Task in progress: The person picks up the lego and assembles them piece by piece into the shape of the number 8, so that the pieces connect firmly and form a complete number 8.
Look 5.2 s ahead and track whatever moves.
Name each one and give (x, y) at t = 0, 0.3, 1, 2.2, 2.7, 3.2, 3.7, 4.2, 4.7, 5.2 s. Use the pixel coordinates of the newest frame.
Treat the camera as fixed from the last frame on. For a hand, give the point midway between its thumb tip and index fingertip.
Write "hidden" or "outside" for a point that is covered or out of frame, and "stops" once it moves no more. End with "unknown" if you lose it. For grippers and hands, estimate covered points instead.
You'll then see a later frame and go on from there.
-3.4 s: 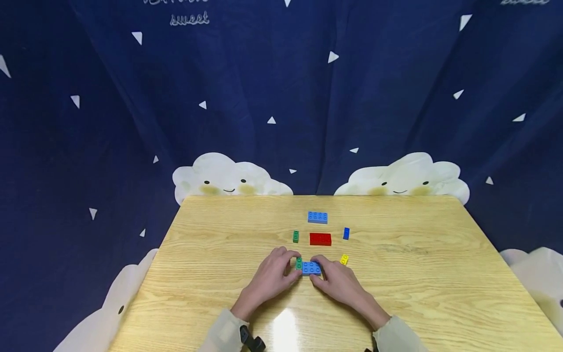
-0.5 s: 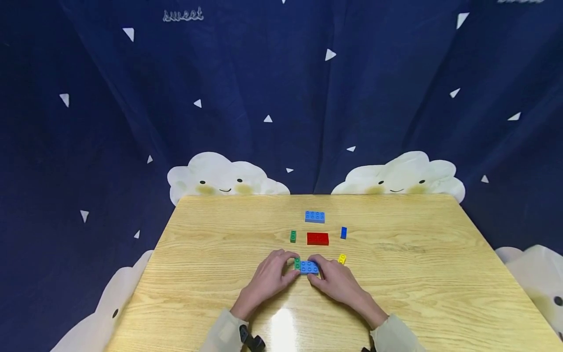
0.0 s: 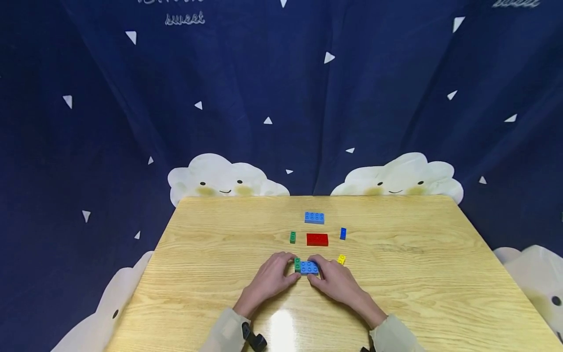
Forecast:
small yellow lego brick: (341, 260) (341, 260) (340, 261) (335, 260) (322, 263) (317, 262) stops
right hand: (310, 269) (316, 265) (340, 259) (335, 261) (322, 264) stops

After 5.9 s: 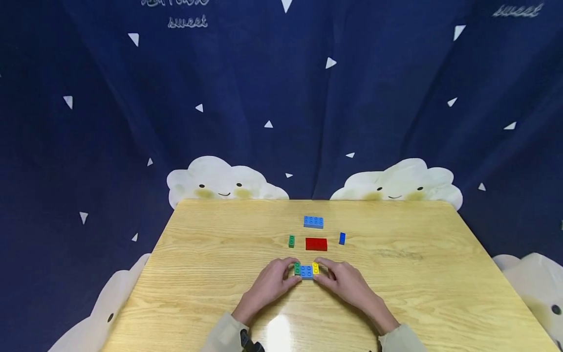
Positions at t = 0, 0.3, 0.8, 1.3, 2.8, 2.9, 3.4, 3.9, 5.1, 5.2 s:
light blue 2x4 lego brick: (306, 273) (309, 272) (316, 268) stops
small green lego brick: (297, 268) (299, 267) (307, 263) (308, 264) (308, 264) (308, 264) (306, 261) hidden hidden hidden
small yellow lego brick: (316, 268) (318, 267) (325, 263) (326, 264) (326, 264) (326, 263) (325, 260) (324, 262) hidden hidden
left hand: (303, 271) (305, 268) (305, 264) (308, 250) (312, 244) (312, 243) (309, 241) (310, 254) stops
right hand: (315, 270) (318, 268) (325, 266) (326, 265) (327, 265) (327, 264) (325, 261) stops

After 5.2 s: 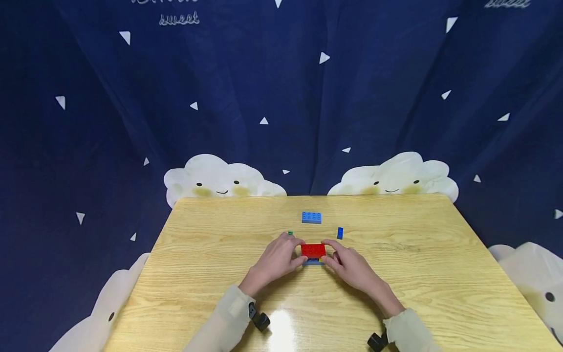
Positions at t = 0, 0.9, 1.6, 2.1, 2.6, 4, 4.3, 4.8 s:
left hand: (308, 251) (308, 252) (308, 252) (307, 250) (298, 239) (295, 239) (296, 239) (301, 238)

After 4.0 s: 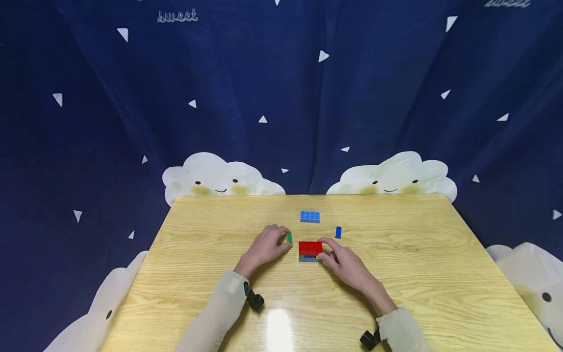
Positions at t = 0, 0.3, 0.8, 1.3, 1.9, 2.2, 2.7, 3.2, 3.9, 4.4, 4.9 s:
small green lego brick: (289, 238) (290, 237) (294, 235) (300, 240) stops
left hand: (293, 238) (295, 239) (299, 237) (305, 242) stops

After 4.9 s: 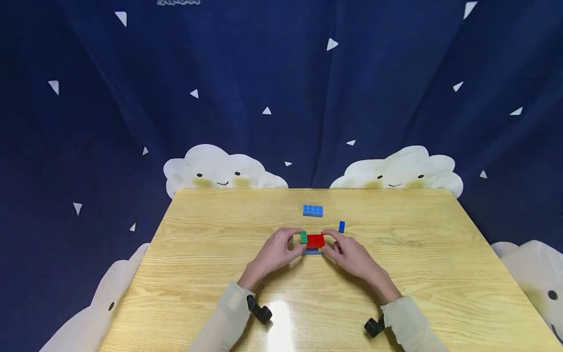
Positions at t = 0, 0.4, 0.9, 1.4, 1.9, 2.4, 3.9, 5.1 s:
small dark blue lego brick: (341, 227) (341, 227) (342, 227) (342, 228) (338, 233) (332, 236) (321, 238) (321, 238)
right hand: (323, 242) (336, 232) (341, 228) (341, 228) (338, 235) (331, 238) (320, 240) (321, 240)

